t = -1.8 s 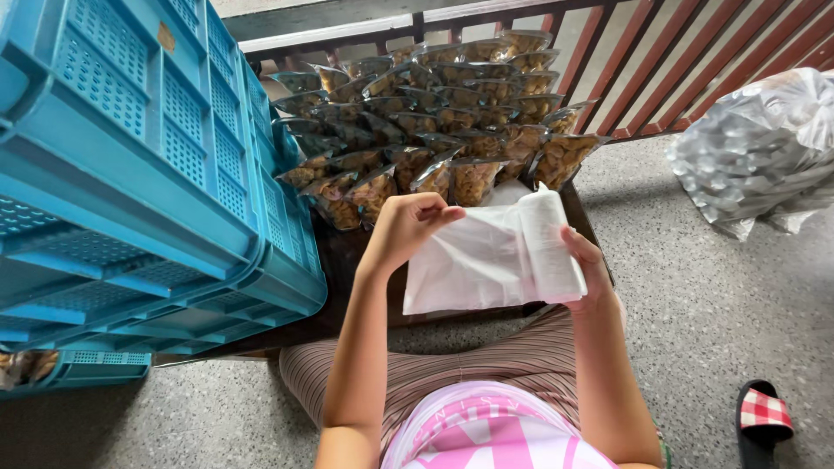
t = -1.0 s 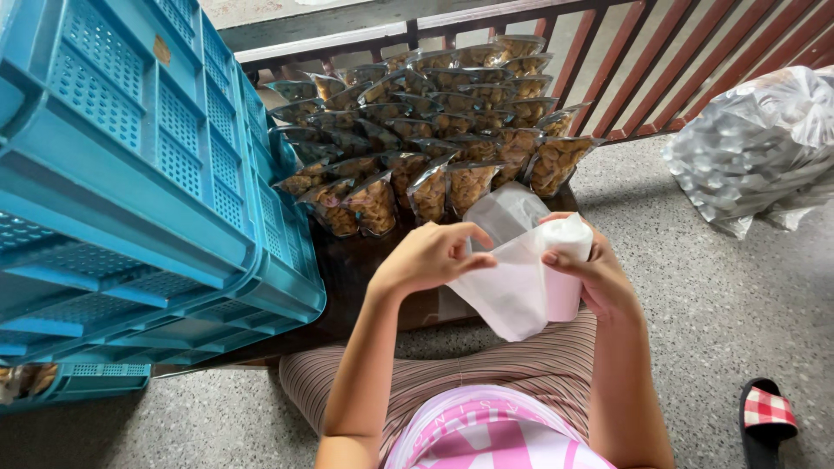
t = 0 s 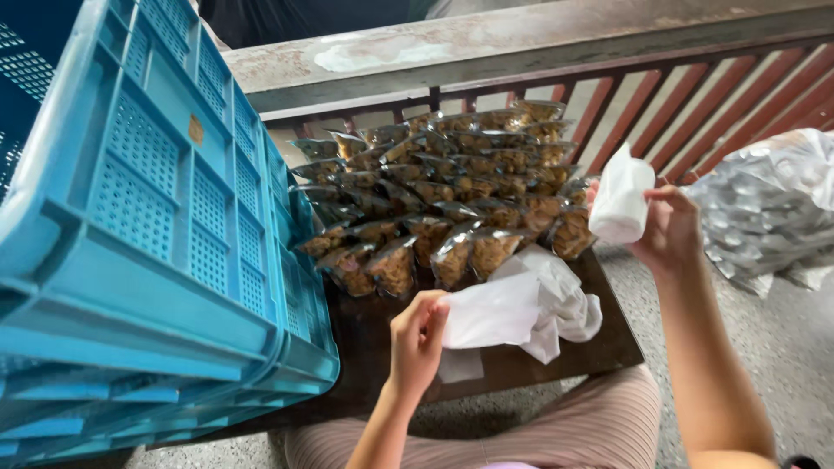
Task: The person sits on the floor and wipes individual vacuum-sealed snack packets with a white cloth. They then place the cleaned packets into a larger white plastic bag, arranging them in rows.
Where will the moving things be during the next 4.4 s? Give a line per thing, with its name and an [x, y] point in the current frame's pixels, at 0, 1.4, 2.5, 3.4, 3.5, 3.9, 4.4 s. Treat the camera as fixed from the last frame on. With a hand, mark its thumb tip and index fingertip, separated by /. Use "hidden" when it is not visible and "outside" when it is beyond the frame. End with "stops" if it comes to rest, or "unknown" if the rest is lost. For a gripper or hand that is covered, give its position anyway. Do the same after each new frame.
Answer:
roll of white plastic bags: [622, 199] [456, 54] stops
translucent white plastic bag: [490, 313] [451, 263] [487, 306] [472, 305] [486, 312] [542, 293] [564, 308]
left hand: [448, 304]/[452, 303] [402, 252]/[420, 262] [420, 313]/[429, 317] [287, 298]/[295, 308] [293, 294]/[301, 301] [404, 314]/[418, 309] [529, 347]/[537, 344]
right hand: [648, 188]/[610, 168] [473, 115]/[466, 110] [563, 290]/[575, 278] [674, 278]/[652, 294] [679, 273]/[655, 285] [653, 284]/[630, 273] [593, 299]/[562, 280]

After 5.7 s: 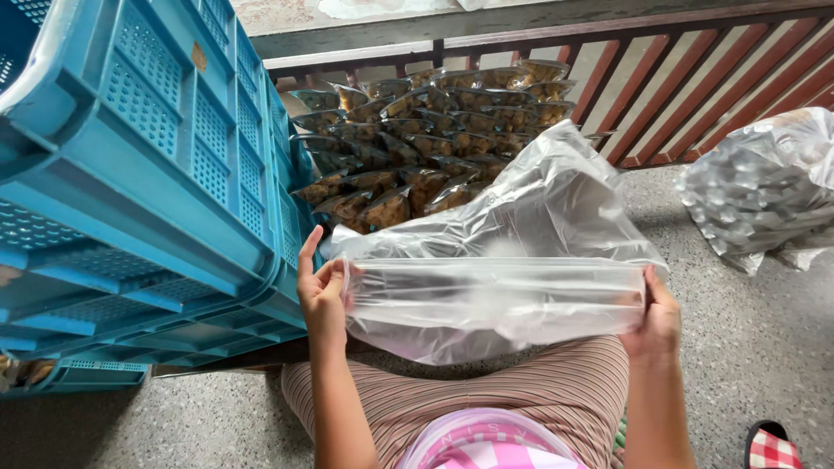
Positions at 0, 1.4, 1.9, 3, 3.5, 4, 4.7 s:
translucent white plastic bag: [493, 274] [506, 250] [514, 254] [531, 261] [516, 248] [529, 261] [485, 251]
left hand: [344, 261]/[328, 229] [497, 308]/[467, 274] [417, 270]/[416, 263] [503, 294]/[508, 284] [486, 282]/[479, 267] [489, 288]/[477, 271] [332, 240]/[352, 235]
right hand: [650, 268]/[631, 262] [559, 267]/[550, 274] [681, 275]/[591, 239] [542, 285]/[540, 277] [536, 302]/[526, 297] [544, 299]/[534, 298] [661, 285]/[670, 278]

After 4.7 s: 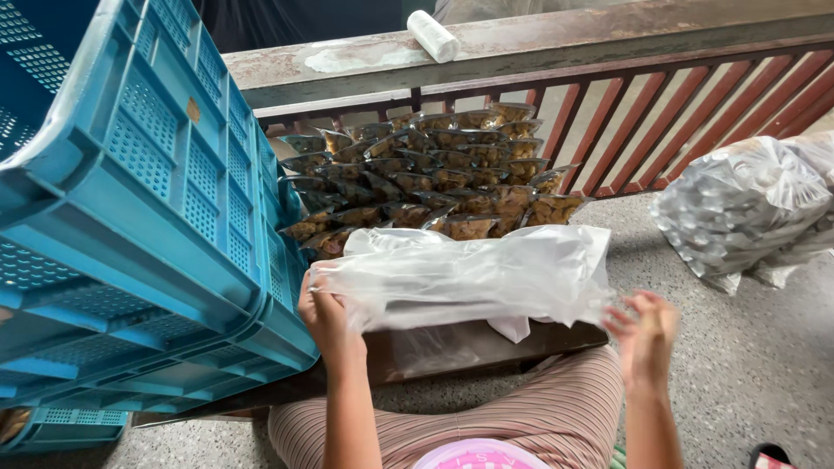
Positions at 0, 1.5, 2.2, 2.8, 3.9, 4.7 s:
translucent white plastic bag: [467, 276] [506, 288] [515, 292] [507, 304] [490, 293] [486, 287]
left hand: [324, 272]/[343, 267] [319, 297]/[329, 262] [338, 293]/[338, 258] [340, 292]/[352, 276] [365, 328]/[352, 263] [341, 317]/[321, 250]
right hand: [633, 301]/[642, 294] [695, 263]/[677, 252] [684, 288]/[667, 247] [672, 256]/[651, 236] [643, 271]/[649, 247] [639, 268]/[641, 245]

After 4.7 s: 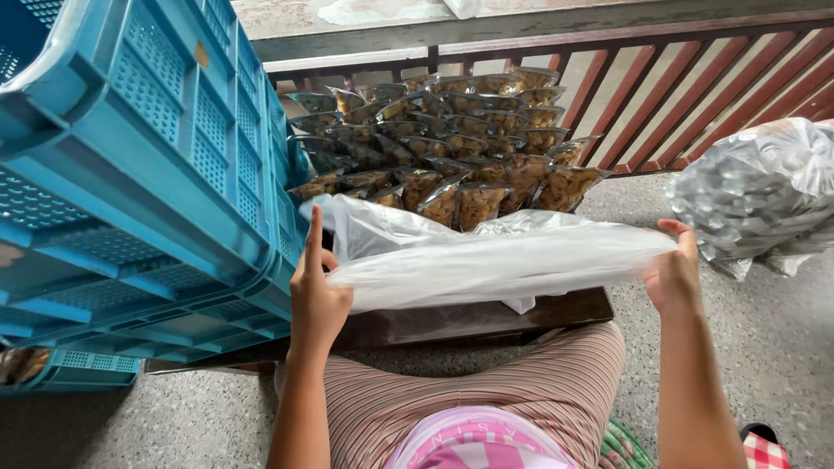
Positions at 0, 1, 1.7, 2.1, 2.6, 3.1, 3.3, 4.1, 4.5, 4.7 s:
translucent white plastic bag: [493, 261] [473, 300] [493, 304] [501, 304] [488, 293] [485, 298] [467, 295] [426, 266] [429, 279] [443, 278]
white cloth: hidden [522, 245] [522, 245] [522, 245] [522, 245] [522, 245] [522, 245] [522, 245] [557, 261] [564, 260]
left hand: [343, 285]/[324, 216] [340, 273]/[348, 291] [355, 272]/[374, 283] [386, 317]/[392, 286] [343, 257]/[352, 236] [342, 257]/[349, 246] [335, 256]/[342, 246] [337, 262]/[332, 254] [353, 294]/[347, 268] [369, 288]/[368, 263]
right hand: [652, 248]/[656, 224] [595, 293]/[570, 266] [633, 277]/[610, 259] [638, 281]/[645, 261] [621, 295]/[624, 275] [620, 299]/[604, 288] [584, 316]/[574, 295] [523, 279]/[525, 237] [541, 274]/[546, 252] [551, 271]/[559, 241]

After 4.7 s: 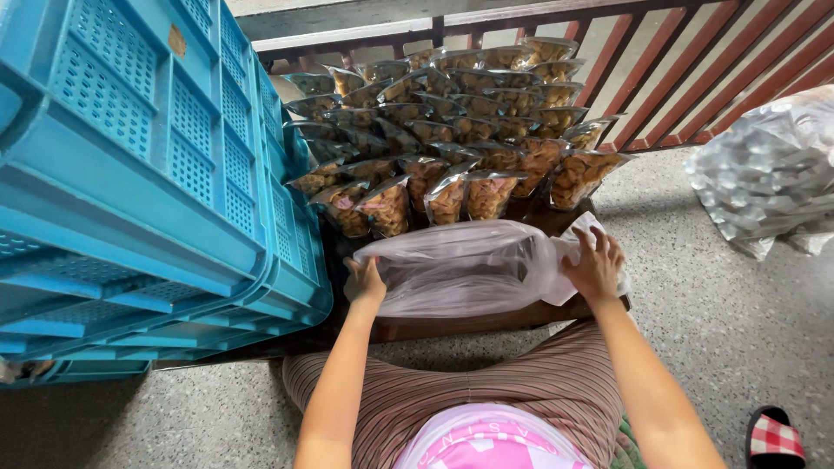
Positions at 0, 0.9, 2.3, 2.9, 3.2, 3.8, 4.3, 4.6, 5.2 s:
translucent white plastic bag: [453, 270] [457, 276] [461, 282] [467, 280] [452, 283] [456, 291] [458, 288] [457, 284] [461, 277]
left hand: [377, 280]/[375, 254] [368, 271]/[369, 268] [380, 285]/[379, 284] [464, 285]/[463, 261] [466, 307]/[457, 260] [464, 307]/[457, 259] [468, 312]/[455, 260] [468, 312]/[452, 259] [418, 271]/[412, 247]
right hand: [567, 263]/[576, 232] [507, 291]/[523, 249] [447, 293]/[442, 261] [492, 273]/[487, 257] [556, 254]/[554, 281] [546, 263]/[537, 261] [557, 254]/[553, 244] [500, 276]/[499, 260] [477, 310]/[476, 257]

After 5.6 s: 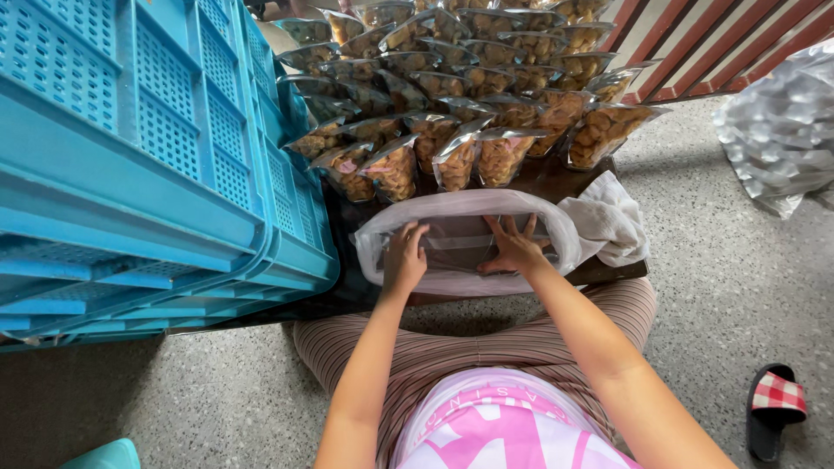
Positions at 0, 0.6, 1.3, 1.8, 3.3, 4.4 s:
translucent white plastic bag: [465, 242] [463, 248] [461, 250] [465, 246] [466, 265] [466, 265]
clear packet of brown snacks: [503, 156] [503, 156] [504, 160] [558, 156] [506, 259] [506, 259]
clear packet of brown snacks: [455, 160] [455, 160] [455, 160] [455, 160] [492, 168] [478, 237]
left hand: [423, 252]/[426, 231] [414, 288]/[412, 241] [445, 267]/[437, 228] [444, 254]/[439, 228] [439, 158]/[443, 159] [395, 188]/[378, 165]
right hand: [482, 275]/[486, 217] [482, 268]/[493, 209] [490, 179]/[531, 147] [542, 184]/[566, 159] [486, 225]/[518, 173] [475, 241]/[486, 214]

